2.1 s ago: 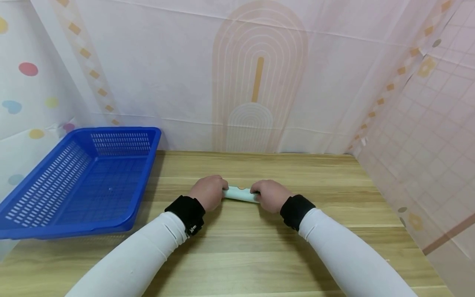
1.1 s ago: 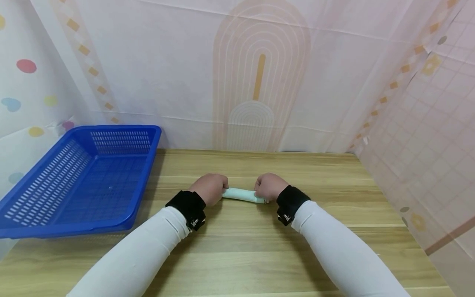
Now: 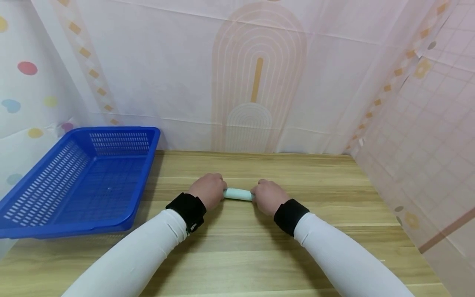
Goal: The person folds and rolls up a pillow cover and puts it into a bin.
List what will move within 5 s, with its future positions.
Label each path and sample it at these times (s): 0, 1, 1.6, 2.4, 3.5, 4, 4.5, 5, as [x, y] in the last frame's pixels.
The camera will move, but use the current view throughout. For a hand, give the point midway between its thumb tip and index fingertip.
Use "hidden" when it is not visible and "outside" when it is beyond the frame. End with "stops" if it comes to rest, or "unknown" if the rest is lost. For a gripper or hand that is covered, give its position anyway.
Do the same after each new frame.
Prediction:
mint green pillow cover: [237, 195] [237, 192] [237, 192] [237, 192] [238, 193] [238, 193] [235, 190] [229, 184]
left hand: [211, 196] [213, 192] [214, 192] [219, 195] [223, 194] [223, 192] [220, 191] [214, 184]
right hand: [243, 198] [245, 195] [248, 195] [245, 195] [244, 195] [246, 196] [249, 196] [255, 188]

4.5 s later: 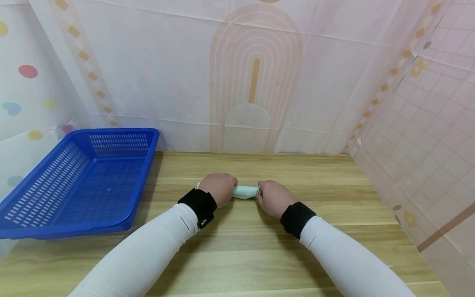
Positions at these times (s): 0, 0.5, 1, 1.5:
mint green pillow cover: [234, 191] [227, 184] [219, 174] [191, 162]
left hand: [219, 191] [213, 185] [205, 176] [182, 167]
right hand: [248, 196] [253, 188] [255, 186] unknown

